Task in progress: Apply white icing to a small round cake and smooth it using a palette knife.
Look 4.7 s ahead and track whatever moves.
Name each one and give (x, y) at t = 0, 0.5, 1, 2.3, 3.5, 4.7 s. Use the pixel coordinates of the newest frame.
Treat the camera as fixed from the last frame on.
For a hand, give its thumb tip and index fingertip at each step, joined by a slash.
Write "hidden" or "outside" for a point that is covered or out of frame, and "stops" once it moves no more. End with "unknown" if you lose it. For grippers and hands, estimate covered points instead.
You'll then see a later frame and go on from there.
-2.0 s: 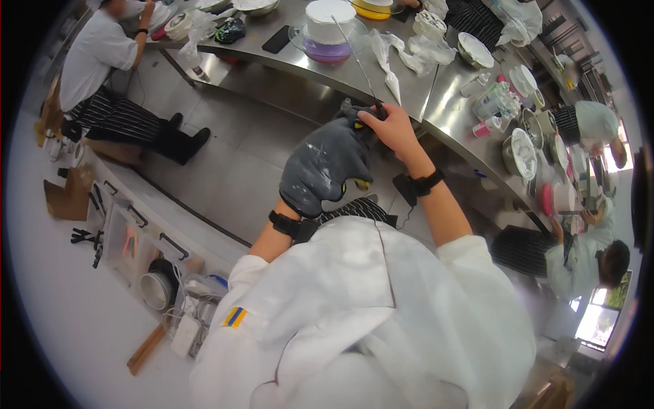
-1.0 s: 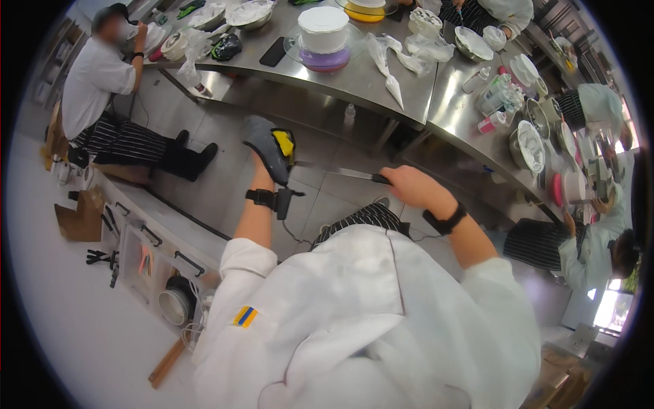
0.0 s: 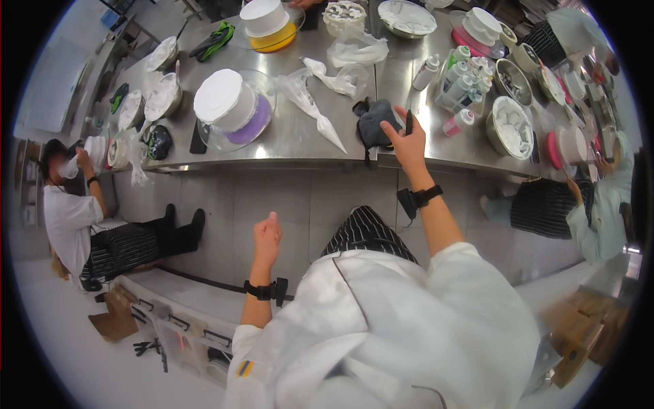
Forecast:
palette knife with black handle: (409, 115) (244, 125) (201, 157) (171, 94) (181, 60) (180, 69)
purple turntable with white iced cake: (239, 112) (239, 112) (239, 112) (235, 113) (230, 118) (223, 122)
left hand: (274, 215)/(280, 231) (261, 171)/(275, 150) (114, 164)/(124, 153) (203, 139)/(217, 130) (204, 143)/(224, 129) (197, 136)/(218, 122)
right hand: (382, 126)/(392, 115) (270, 177)/(283, 188) (211, 181)/(210, 179) (180, 72)/(179, 73) (178, 94)/(181, 95) (180, 107)/(182, 104)

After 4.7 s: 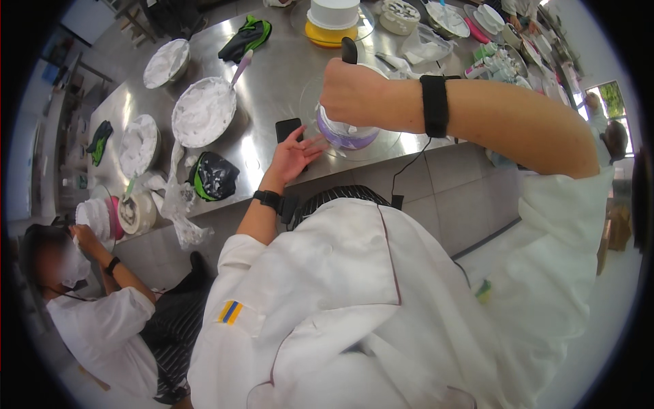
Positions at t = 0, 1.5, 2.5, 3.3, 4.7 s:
palette knife with black handle: (348, 53) (261, 137) (358, 54) (246, 117) (239, 117)
purple turntable with white iced cake: (347, 127) (341, 113) (347, 121) (352, 103) (352, 103)
left hand: (305, 149)/(313, 129) (265, 202)/(276, 189) (320, 161)/(328, 141) (268, 150)/(270, 137) (234, 149)/(222, 135)
right hand: (353, 106)/(356, 102) (291, 164)/(281, 143) (340, 93)/(346, 95) (271, 115)/(269, 113) (253, 116)/(255, 124)

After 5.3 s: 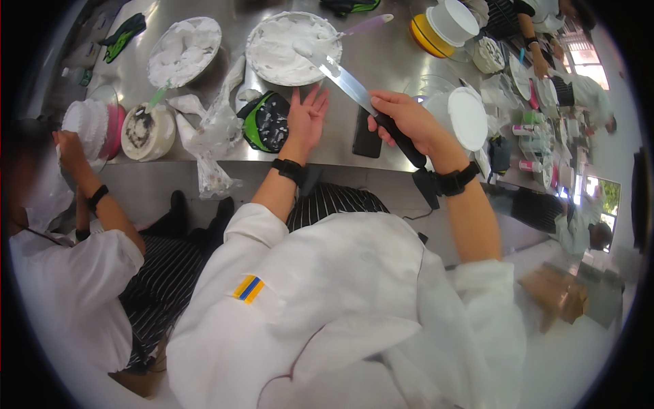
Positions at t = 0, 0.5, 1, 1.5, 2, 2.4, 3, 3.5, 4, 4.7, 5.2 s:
palette knife with black handle: (353, 89) (465, 131) (449, 127) (449, 120) (451, 127) (447, 120) (482, 95) (484, 97) (489, 102) (449, 138) (447, 139)
purple turntable with white iced cake: (441, 115) (433, 125) stops
left hand: (318, 112)/(298, 85) (394, 159)/(401, 145) (398, 152)/(405, 131) (397, 148)/(402, 124) (399, 147)/(403, 124) (401, 147)/(407, 129) (398, 144)/(402, 125) (394, 140)/(396, 119) (395, 135)/(397, 115) (397, 141)/(402, 124) (394, 141)/(399, 120)
right hand: (379, 101)/(365, 101) (495, 142)/(487, 133) (468, 127)/(472, 131) (471, 120)/(474, 123) (471, 120)/(473, 125) (464, 116)/(469, 121) (458, 126)/(461, 123) (462, 126)/(464, 127) (463, 126)/(467, 130) (465, 131)/(469, 135) (466, 133)/(470, 137)

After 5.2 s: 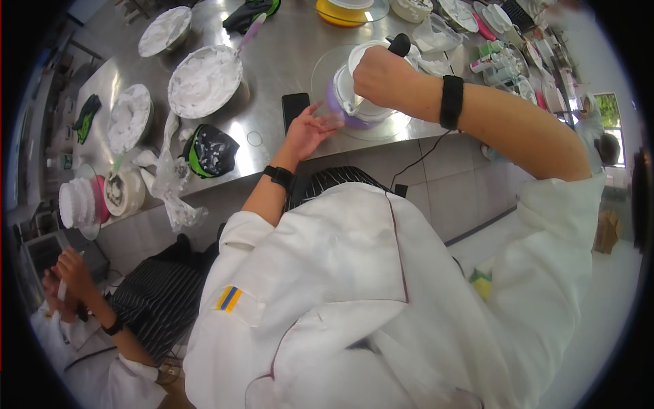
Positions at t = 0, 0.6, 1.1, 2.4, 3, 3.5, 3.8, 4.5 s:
palette knife with black handle: (358, 100) (362, 102) (362, 104) (366, 97) (230, 98) (313, 144) (436, 132) (405, 114)
left hand: (320, 126)/(326, 104) (322, 128)/(320, 105) (320, 127)/(322, 104) (315, 120)/(323, 104) (232, 131)/(239, 116) (241, 130)/(241, 112) (312, 115)/(314, 106) (304, 100)/(296, 88)
right hand: (376, 85)/(383, 87) (380, 87)/(388, 89) (383, 89)/(387, 89) (408, 87)/(405, 89) (258, 126)/(249, 103) (353, 181)/(340, 152) (430, 174)/(431, 152) (411, 132)/(409, 114)

